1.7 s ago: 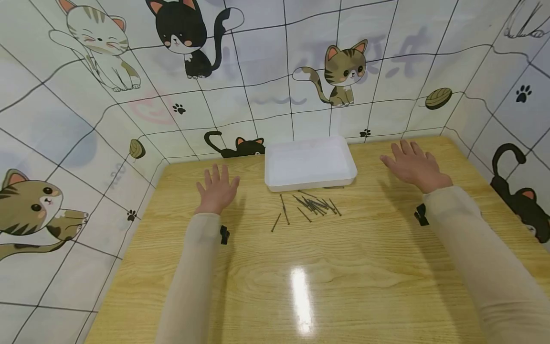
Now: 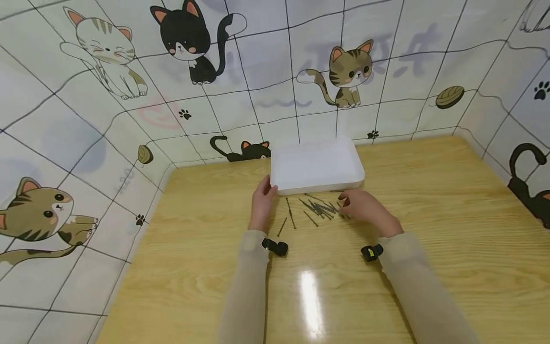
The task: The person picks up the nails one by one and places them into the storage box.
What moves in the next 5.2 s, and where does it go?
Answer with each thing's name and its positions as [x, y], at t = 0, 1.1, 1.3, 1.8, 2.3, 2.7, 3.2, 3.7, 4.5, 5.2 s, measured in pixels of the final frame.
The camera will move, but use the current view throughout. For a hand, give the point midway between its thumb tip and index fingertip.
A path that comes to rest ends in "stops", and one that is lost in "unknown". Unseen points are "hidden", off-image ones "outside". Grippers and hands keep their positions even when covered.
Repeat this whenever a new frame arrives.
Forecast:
dark metal nail: hidden [338, 205] [339, 206] [333, 191] [326, 176] [332, 166] [330, 154] [331, 160] [338, 163] [338, 166]
right hand: [343, 205] [350, 213] [352, 212] [342, 201] [334, 185] [337, 168] [334, 161] [337, 167] [344, 170] [346, 170]

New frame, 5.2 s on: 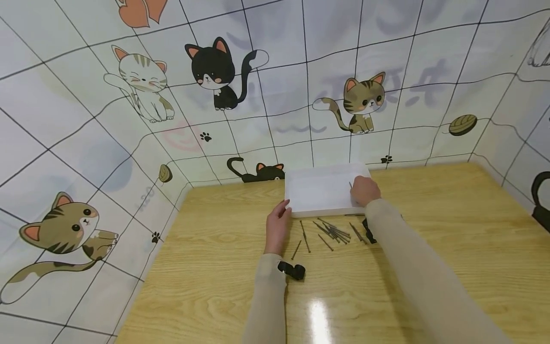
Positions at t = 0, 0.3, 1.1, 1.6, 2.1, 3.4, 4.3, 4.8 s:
right hand: [360, 192] [360, 192] [359, 193] [354, 189] [358, 193] [365, 216] [366, 221] [364, 221]

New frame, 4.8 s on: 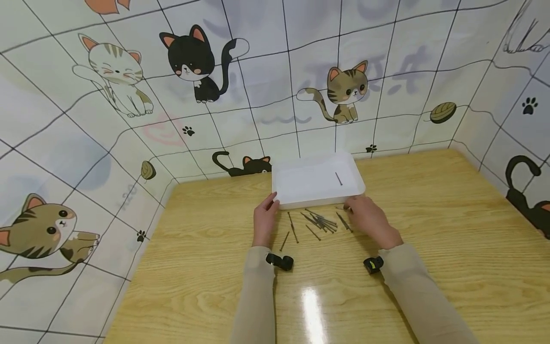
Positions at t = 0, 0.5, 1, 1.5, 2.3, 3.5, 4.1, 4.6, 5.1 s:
dark metal nail: [344, 204] [344, 211] [348, 213] [350, 209] [346, 208] [337, 173] [336, 179] stops
right hand: [350, 211] [352, 213] [356, 215] [354, 211] [349, 209] [339, 171] [340, 179] stops

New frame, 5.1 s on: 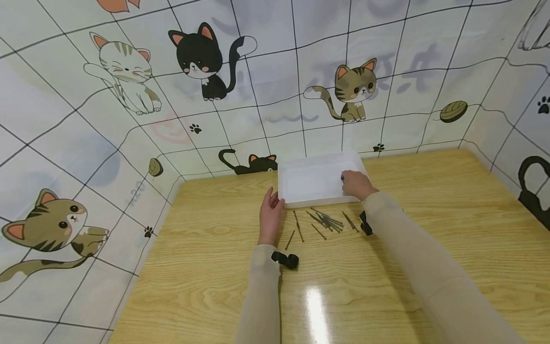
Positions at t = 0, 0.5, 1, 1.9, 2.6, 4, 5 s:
right hand: [348, 181] [348, 181] [350, 176] [346, 188] [350, 200] [354, 219] [357, 219]

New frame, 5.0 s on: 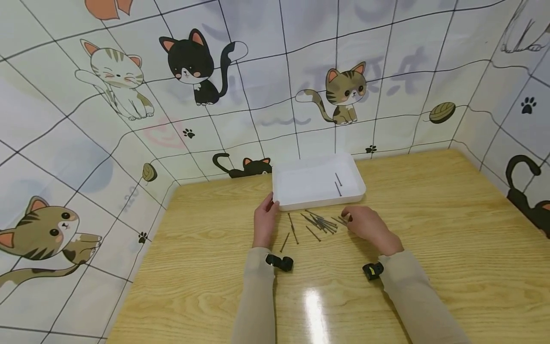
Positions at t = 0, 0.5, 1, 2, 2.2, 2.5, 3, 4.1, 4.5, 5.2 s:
dark metal nail: [344, 220] [347, 213] [348, 209] [339, 176] [336, 172] [333, 168] [333, 172] [331, 174] stops
right hand: [349, 220] [350, 213] [350, 208] [341, 176] [340, 172] [336, 168] [337, 170] [334, 174] stops

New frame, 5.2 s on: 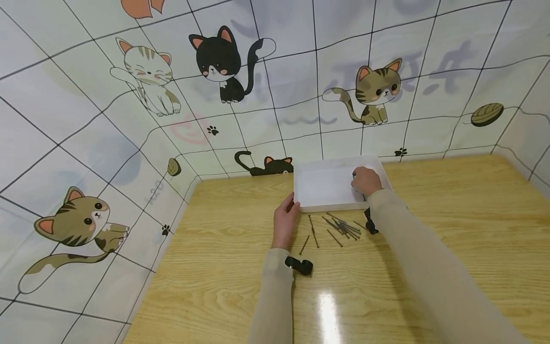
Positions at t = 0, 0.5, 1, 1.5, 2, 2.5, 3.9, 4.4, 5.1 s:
dark metal nail: [354, 178] [355, 180] hidden hidden hidden hidden [376, 181] stops
right hand: [358, 178] [359, 176] [355, 169] [356, 165] [362, 172] [363, 189] [361, 223] [361, 231] [365, 233]

